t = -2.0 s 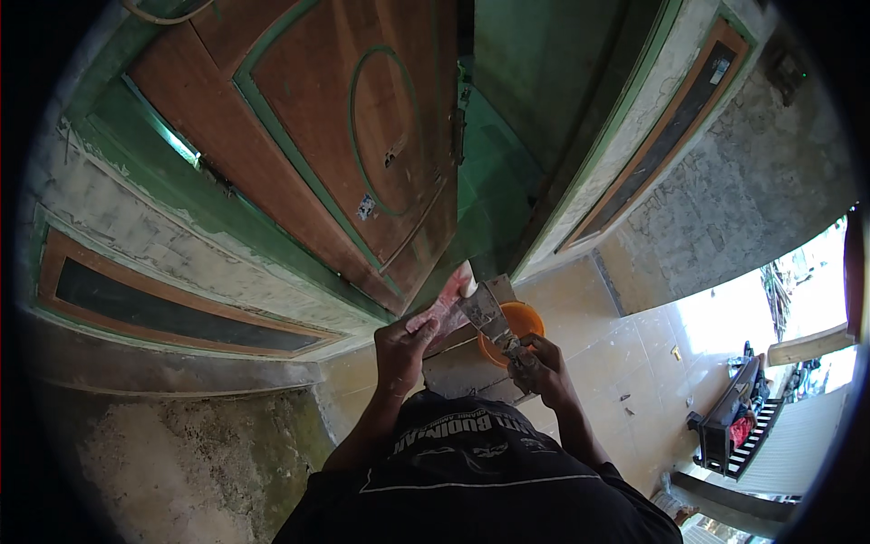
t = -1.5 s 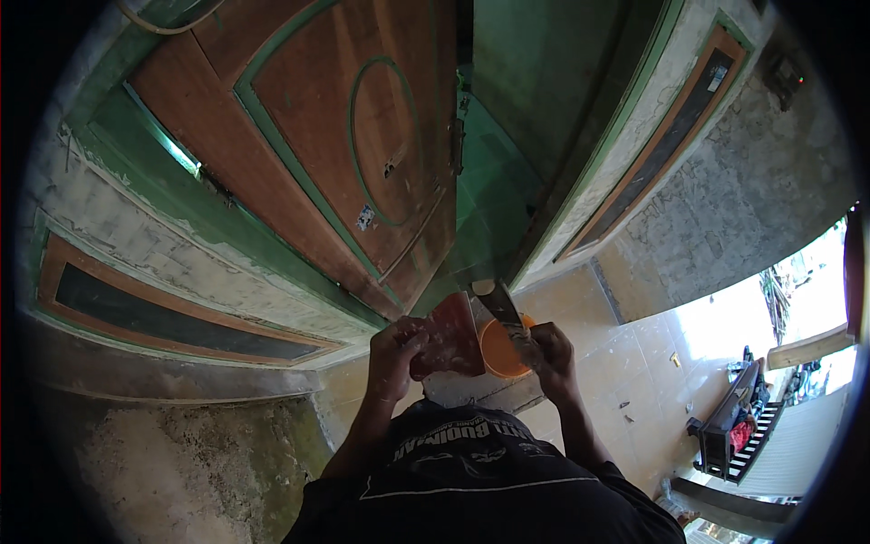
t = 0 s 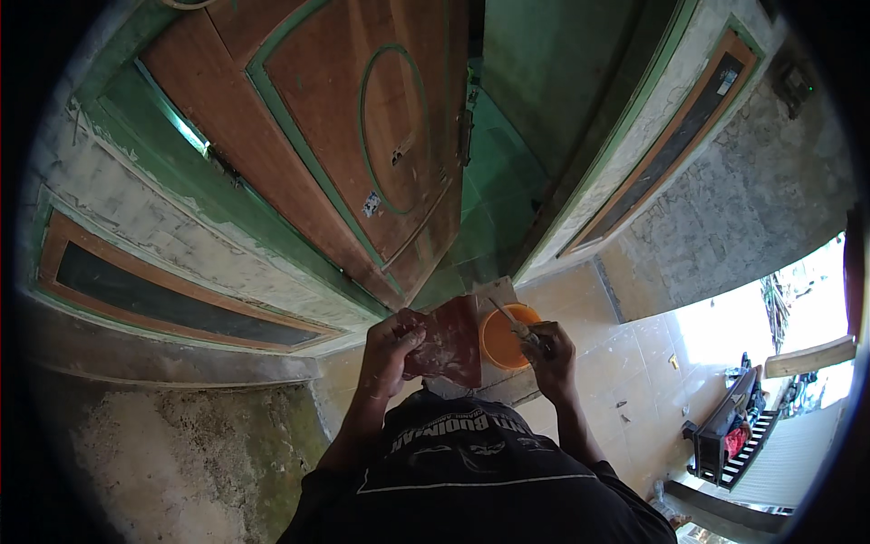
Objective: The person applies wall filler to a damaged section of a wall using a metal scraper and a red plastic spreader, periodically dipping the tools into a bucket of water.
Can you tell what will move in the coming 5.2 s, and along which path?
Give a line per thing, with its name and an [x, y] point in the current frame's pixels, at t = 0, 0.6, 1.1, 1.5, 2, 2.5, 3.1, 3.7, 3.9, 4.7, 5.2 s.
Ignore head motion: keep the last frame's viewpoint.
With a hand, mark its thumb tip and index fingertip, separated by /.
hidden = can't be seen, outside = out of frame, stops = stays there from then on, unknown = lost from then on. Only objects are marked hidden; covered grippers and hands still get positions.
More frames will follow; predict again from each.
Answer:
red plastic spreader: [446, 343] [421, 328] [245, 268] [67, 167] hidden hidden hidden hidden hidden hidden hidden
metal scraper: [515, 324] [509, 330] [515, 318] [510, 296] [515, 283] [524, 269] [522, 261] [532, 257] [528, 258] [533, 261] [535, 256]
left hand: [421, 331]/[425, 324] [389, 312]/[401, 307] [216, 303]/[217, 278] [43, 253]/[45, 216] unknown
right hand: [525, 342]/[531, 336] [535, 349]/[542, 341] [524, 337]/[527, 332] [525, 323]/[521, 317] [530, 317]/[526, 309] [534, 311]/[530, 307] [533, 298]/[531, 296] stops

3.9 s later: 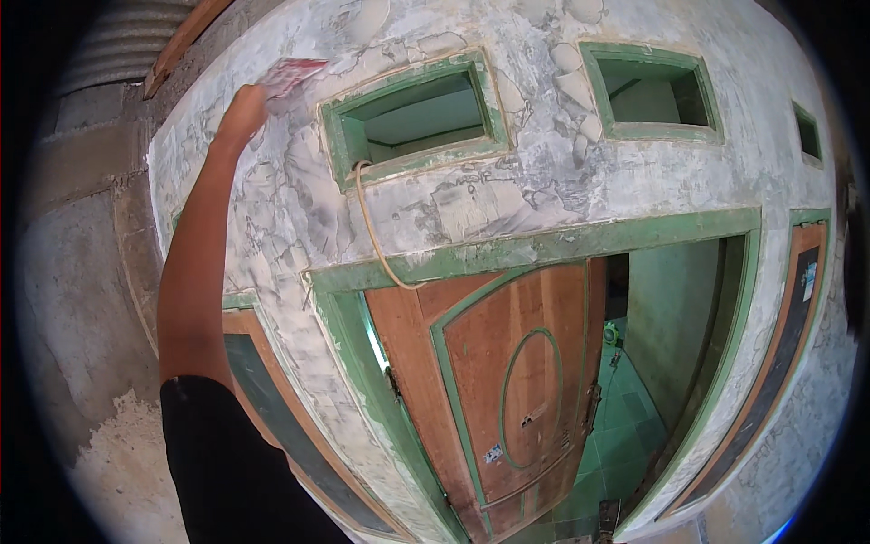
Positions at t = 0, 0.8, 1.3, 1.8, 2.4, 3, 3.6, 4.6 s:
red plastic spreader: [290, 79] [364, 62] [344, 48] [327, 36] [304, 75] [287, 157] [518, 452] [516, 488]
metal scraper: [609, 520] [612, 522] [616, 518] [619, 514] [617, 517] [607, 517] [567, 497] [568, 520]
left hand: [266, 103]/[281, 87] [335, 88]/[352, 73] [324, 75]/[323, 71] [310, 65]/[309, 63] [291, 108]/[302, 85] [273, 184]/[270, 162] [489, 463]/[494, 441] [497, 502]/[503, 491]
right hand: outside outside outside outside outside [601, 535]/[602, 539] [582, 525]/[580, 528] outside

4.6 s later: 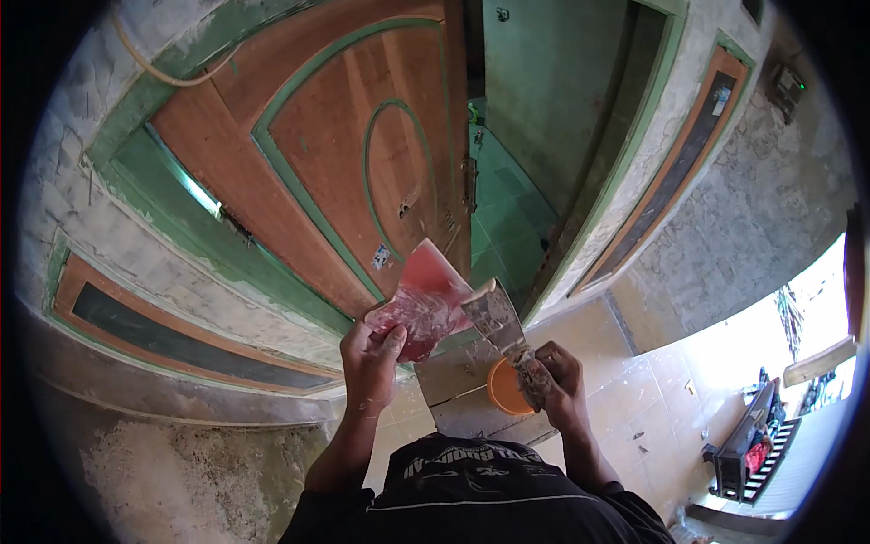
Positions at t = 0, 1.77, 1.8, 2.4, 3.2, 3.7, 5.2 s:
red plastic spreader: [423, 303] [404, 377] [401, 378] [405, 379] [401, 397] [394, 404] [392, 414]
metal scraper: [502, 328] [535, 388] [534, 384] [533, 358] [523, 381] [510, 370] [510, 378]
left hand: [408, 330]/[409, 311] [387, 385]/[390, 373] [387, 386]/[389, 374] [389, 387]/[390, 375] [384, 403]/[387, 394] [379, 411]/[381, 402] [378, 419]/[380, 410]
right hand: [533, 357]/[533, 367] [534, 393]/[537, 394] [536, 391]/[540, 393] [537, 361]/[545, 364] [527, 388]/[526, 383] [513, 377]/[513, 377] [514, 380]/[515, 376]

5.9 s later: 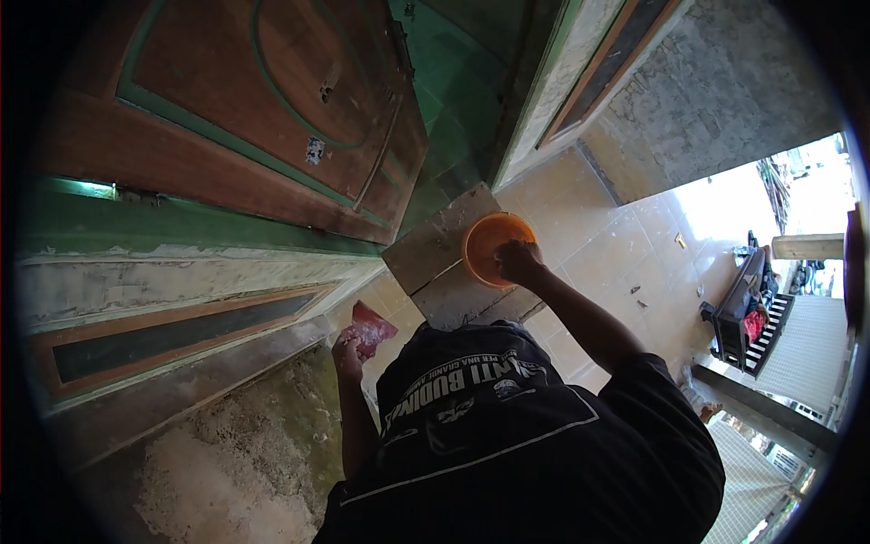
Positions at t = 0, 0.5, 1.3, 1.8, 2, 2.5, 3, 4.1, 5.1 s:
red plastic spreader: [368, 329] [375, 347] [386, 325] [423, 277] [427, 268] [419, 270] [412, 278] [394, 296] [401, 302]
metal scraper: [498, 258] [493, 259] [510, 251] [510, 240] [507, 229] [508, 243] [505, 244] [511, 237] [506, 255]
left hand: [357, 338]/[357, 327] [363, 354]/[365, 345] [373, 335]/[378, 326] [413, 284]/[411, 276] [417, 277]/[416, 266] [408, 279]/[406, 268] [401, 287]/[400, 278] [387, 306]/[384, 298] [393, 313]/[390, 305]
right hand: [504, 267]/[499, 260] [498, 258]/[499, 258] [508, 253]/[511, 252] [512, 254]/[514, 246] [511, 243]/[516, 236] [512, 245]/[515, 247] [508, 255]/[509, 253] [516, 246]/[517, 243] [513, 267]/[501, 254]

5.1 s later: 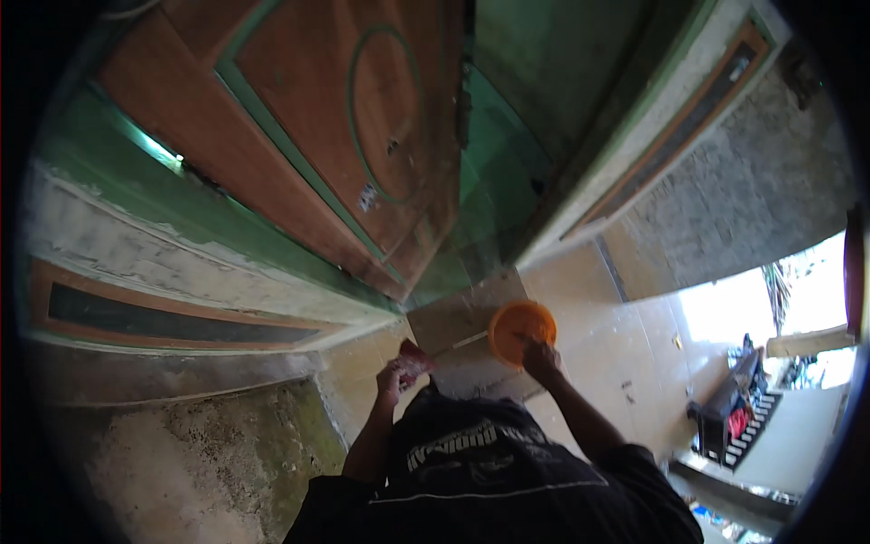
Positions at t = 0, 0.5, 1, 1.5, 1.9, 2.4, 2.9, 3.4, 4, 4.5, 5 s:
red plastic spreader: [413, 362] [452, 341] [431, 347] [415, 356] [410, 361] [416, 354] [444, 337] stops
metal scraper: [523, 339] [534, 328] [520, 338] [537, 335] [537, 332] [538, 338] [538, 332] [536, 332] [537, 340] [541, 337] [536, 330]
left hand: [403, 370]/[402, 362] [441, 346]/[440, 338] [419, 352]/[420, 346] [404, 364]/[402, 357] [398, 369]/[395, 362] [404, 365]/[401, 358] [433, 345]/[435, 334] stops
right hand: [528, 350]/[519, 337] [539, 337]/[541, 335] [523, 346]/[521, 342] [539, 337]/[544, 336] [541, 325]/[548, 331] [528, 346]/[535, 351] [537, 339]/[542, 341] [534, 340]/[536, 342] [536, 344]/[538, 350] [538, 342]/[538, 340] [535, 341]/[536, 339]

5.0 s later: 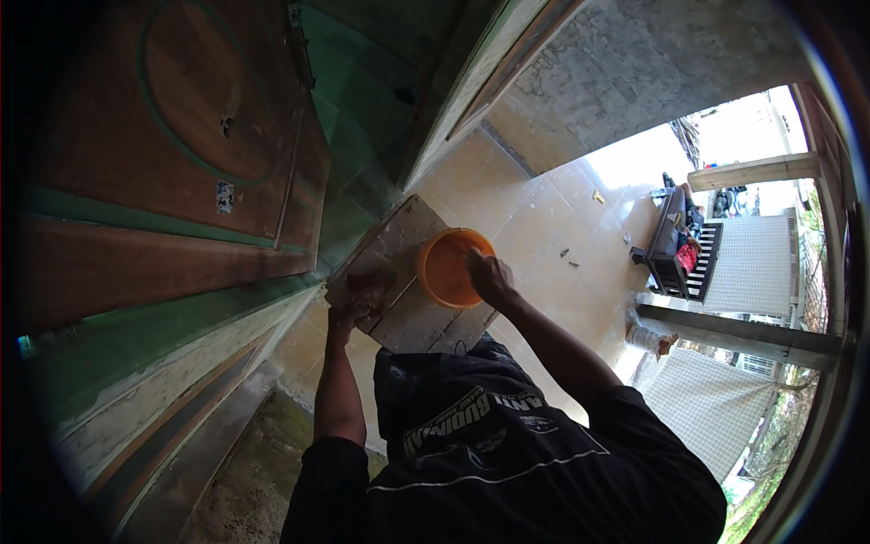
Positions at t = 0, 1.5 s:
metal scraper: [468, 253] [446, 264]
left hand: [364, 309]/[360, 297] [403, 323]/[371, 318]

